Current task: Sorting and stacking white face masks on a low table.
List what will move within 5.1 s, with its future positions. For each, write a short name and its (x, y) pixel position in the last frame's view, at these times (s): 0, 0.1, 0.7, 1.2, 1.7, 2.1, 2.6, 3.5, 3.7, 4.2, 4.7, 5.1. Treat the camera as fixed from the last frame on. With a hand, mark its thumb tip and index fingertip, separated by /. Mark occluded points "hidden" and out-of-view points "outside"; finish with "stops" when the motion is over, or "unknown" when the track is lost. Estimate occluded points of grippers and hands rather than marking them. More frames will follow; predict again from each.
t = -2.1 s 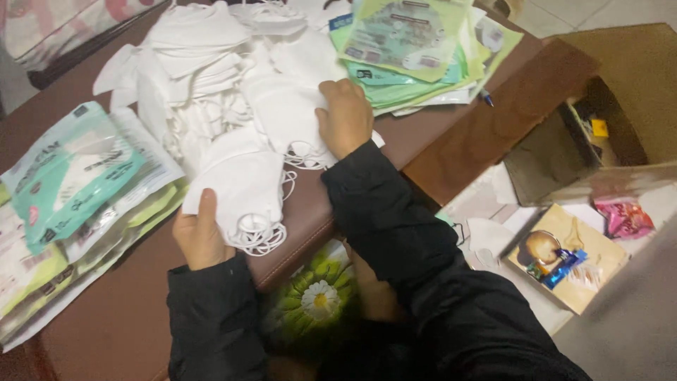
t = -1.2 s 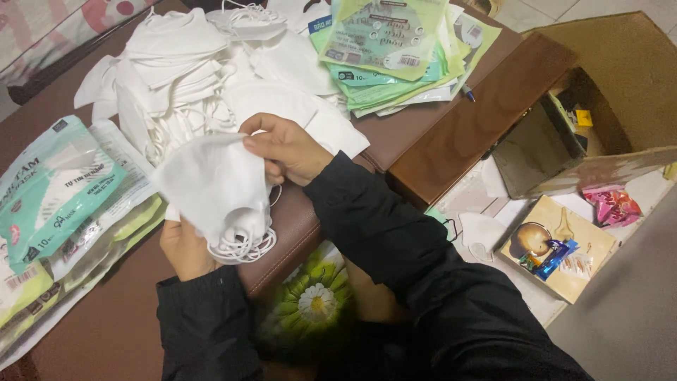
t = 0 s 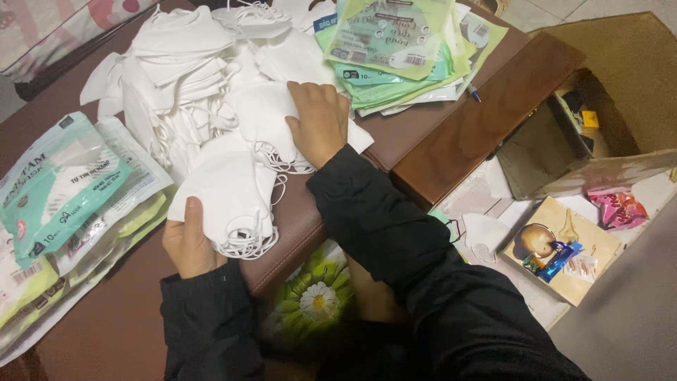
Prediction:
stack of white face masks: (227, 193) (227, 193) (229, 194) (229, 202) (223, 202) (227, 207) (183, 233) (186, 230) (191, 227) (237, 190) (238, 176) (237, 176)
white face mask: (270, 111) (269, 111) (247, 112) (224, 186) hidden hidden hidden hidden hidden hidden hidden hidden
white face mask: hidden hidden hidden hidden (255, 152) (233, 177) (225, 178) (233, 181) (232, 143) (234, 132) (230, 149) (227, 153)
left hand: (193, 196)/(194, 188) (194, 196)/(194, 188) (197, 198)/(194, 188) (167, 195)/(188, 186) (184, 191)/(191, 188) (176, 194)/(191, 187) (149, 208)/(166, 197) (147, 211)/(164, 197) (156, 211)/(170, 198) (203, 170)/(199, 160) (190, 162)/(195, 160) (192, 163)/(195, 161)
right hand: (293, 118)/(291, 85) (292, 112)/(286, 88) (289, 89)/(294, 85) (249, 145)/(248, 139) (269, 116)/(264, 103) (244, 140)/(242, 128) (239, 172)/(250, 146) (240, 175)/(245, 150) (247, 126)/(252, 119) (260, 114)/(262, 90) (254, 122)/(259, 99) (253, 124)/(242, 103)

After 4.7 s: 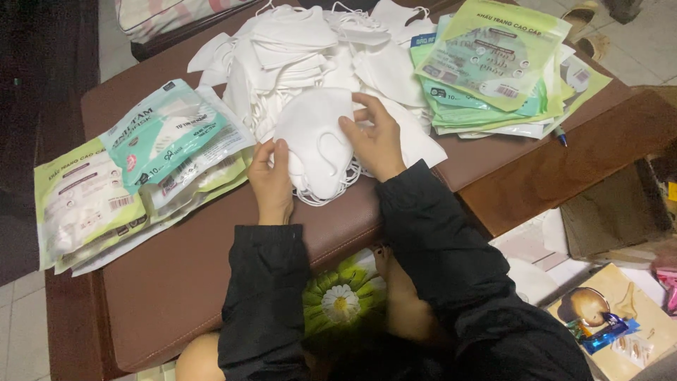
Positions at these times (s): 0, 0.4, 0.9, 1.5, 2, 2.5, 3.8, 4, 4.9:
stack of white face masks: (314, 164) (316, 164) (315, 160) (303, 154) (291, 147) stops
thick stack of white face masks: hidden hidden hidden (307, 165) (260, 189) (265, 197) (275, 205) (279, 202) (273, 200)
white face mask: (316, 138) (316, 140) (352, 107) (307, 159) (253, 189) (258, 197) hidden hidden hidden
white face mask: hidden hidden hidden hidden hidden (372, 130) (284, 204) (281, 202) hidden
left hand: (281, 141)/(284, 140) (283, 143)/(285, 141) (290, 147)/(288, 146) (265, 166)/(275, 154) (232, 195)/(180, 172) (243, 199)/(249, 186) (261, 197)/(260, 188) (260, 197)/(239, 176) (247, 195)/(247, 184)
right hand: (345, 118)/(354, 98) (347, 119)/(344, 98) (404, 88)/(407, 85) (339, 129)/(341, 124) (344, 127)/(347, 120) (381, 103)/(380, 95) (278, 156)/(264, 136) (326, 116)/(318, 99) (345, 103)/(335, 94)

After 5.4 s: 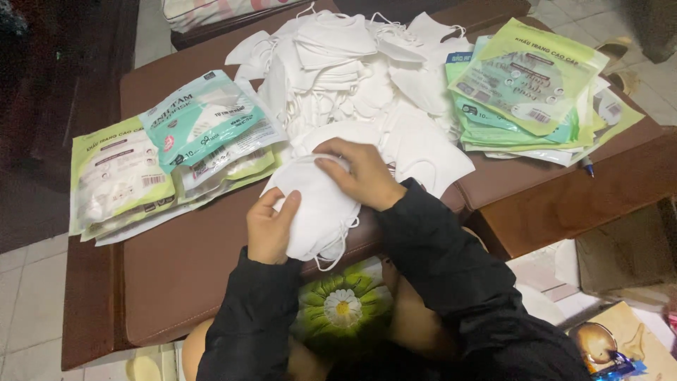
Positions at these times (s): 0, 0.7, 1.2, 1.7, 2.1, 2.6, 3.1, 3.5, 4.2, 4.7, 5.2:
thick stack of white face masks: (312, 208) (311, 202) (312, 201) (312, 201) (310, 200) (308, 198) (297, 204) (298, 194) (305, 196) (299, 203) (304, 194)
white face mask: hidden hidden hidden (375, 90) (385, 96) (374, 100) (374, 100) (374, 100) (378, 88) (301, 158) (299, 189)
white face mask: hidden hidden hidden hidden hidden (406, 69) (301, 160) (294, 192) hidden hidden hidden
left hand: (296, 193)/(297, 193) (288, 192)/(287, 195) (289, 192)/(289, 196) (289, 192)/(286, 199) (287, 191)/(285, 195) (280, 188)/(258, 167) (257, 181)/(267, 169) (275, 184)/(274, 182) (282, 185)/(281, 181) (254, 176)/(270, 170) (283, 187)/(274, 175)
right hand: (319, 158)/(312, 149) (377, 111)/(378, 101) (371, 109)/(372, 91) (396, 112)/(393, 99) (406, 89)/(424, 89) (437, 83)/(432, 82) (329, 169)/(331, 163) (393, 116)/(404, 114) (413, 98)/(411, 91) (346, 165)/(345, 162) (320, 194)/(330, 153)

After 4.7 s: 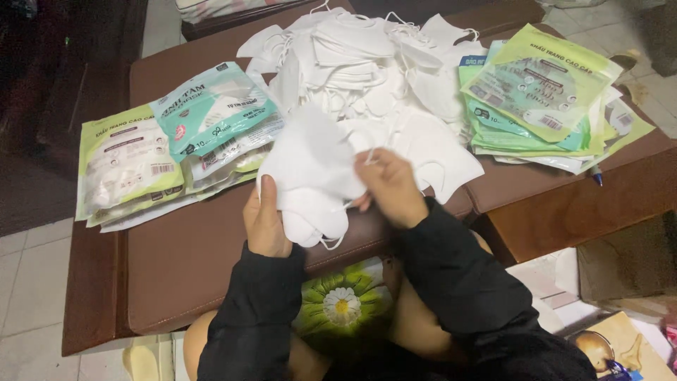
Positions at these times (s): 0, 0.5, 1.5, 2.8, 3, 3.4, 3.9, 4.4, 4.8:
thick stack of white face masks: (309, 199) (313, 190) (299, 189) (300, 192) (301, 191) (303, 191) (299, 199) (303, 190) (301, 189)
white face mask: (314, 153) (310, 185) hidden hidden hidden hidden hidden hidden hidden
small bunch of white face masks: (347, 60) (347, 60) (328, 60) (403, 28) (422, 38) (406, 90) (322, 175) (304, 185) (301, 184)
left hand: (266, 170)/(281, 164) (293, 182)/(284, 170) (290, 188)/(254, 161) (289, 189)/(253, 161) (290, 189)/(254, 161) (291, 187)/(255, 159) (287, 186)/(247, 164) (281, 185)/(235, 166) (281, 186)/(235, 167)
right hand: (357, 163)/(355, 160) (330, 190)/(341, 150) (341, 69)/(338, 62) (461, 7)/(453, 11) (475, 26)/(463, 25) (440, 62)/(436, 62) (348, 128)/(342, 133) (333, 146)/(337, 130) (330, 148)/(330, 136)

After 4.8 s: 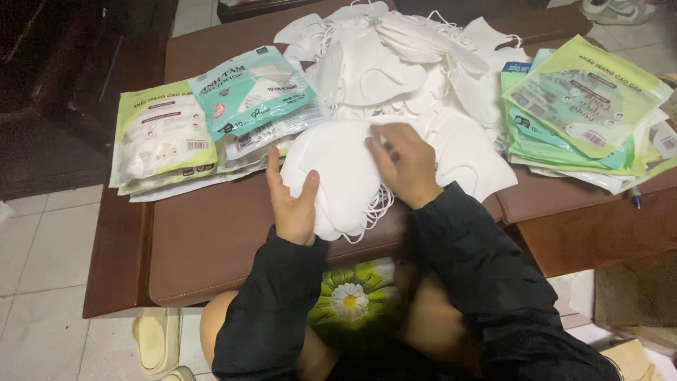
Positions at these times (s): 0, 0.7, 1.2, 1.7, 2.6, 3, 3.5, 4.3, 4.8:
thick stack of white face masks: (334, 180) (333, 191) (336, 192) (341, 203) (330, 192) (328, 188) (324, 185) (339, 191) (346, 192)
small bunch of white face masks: (338, 175) (333, 189) hidden hidden hidden hidden hidden hidden hidden
white face mask: (376, 70) (376, 70) (377, 90) (333, 147) (337, 181) (329, 184) hidden hidden hidden
left hand: (315, 174)/(271, 151) (319, 176)/(271, 149) (323, 177)/(284, 152) (328, 175)/(289, 150) (320, 172)/(273, 152) (311, 175)/(273, 148) (305, 174)/(263, 147) (327, 180)/(297, 151) (330, 182)/(311, 155)
right hand: (368, 141)/(370, 130) (390, 111)/(394, 95) (397, 122)/(405, 128) (347, 191)/(345, 143) (360, 206)/(344, 186) (370, 107)/(361, 99) (370, 129)/(358, 121) (417, 125)/(424, 101) (450, 87)/(444, 86)

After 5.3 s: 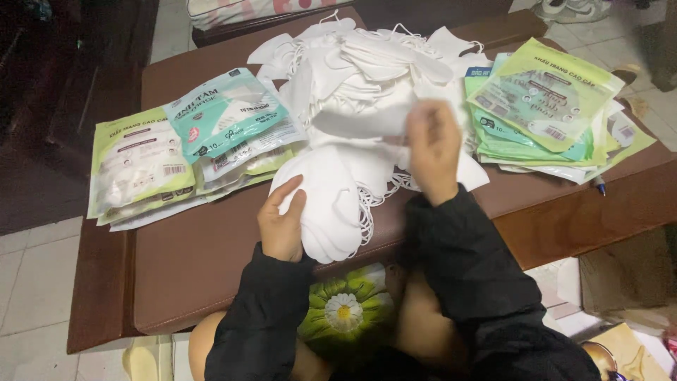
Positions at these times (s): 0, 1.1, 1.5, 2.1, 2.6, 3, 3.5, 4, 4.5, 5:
thick stack of white face masks: (320, 203) (315, 199) (315, 199) (316, 206) (316, 206) (316, 207) (324, 207) (299, 202) (284, 196) (273, 196)
white face mask: (360, 124) (318, 194) hidden hidden hidden hidden hidden hidden hidden hidden
white face mask: hidden (386, 108) (383, 114) (357, 163) (355, 166) (358, 168) (331, 191) (299, 199) hidden hidden
left hand: (301, 192)/(297, 178) (294, 191)/(287, 180) (295, 191)/(288, 180) (292, 191)/(287, 181) (296, 191)/(290, 179) (299, 192)/(295, 181) (289, 188)/(292, 182) (277, 189)/(252, 173) (234, 222)/(225, 194) (254, 217)/(236, 208)
right hand: (417, 115)/(414, 115) (391, 120)/(393, 111) (393, 113)/(392, 111) (383, 118)/(381, 134) (353, 152)/(372, 115) (370, 135)/(374, 125) (350, 148)/(355, 141) (346, 179)/(328, 146) (331, 207)/(330, 181) (320, 226)/(317, 173)

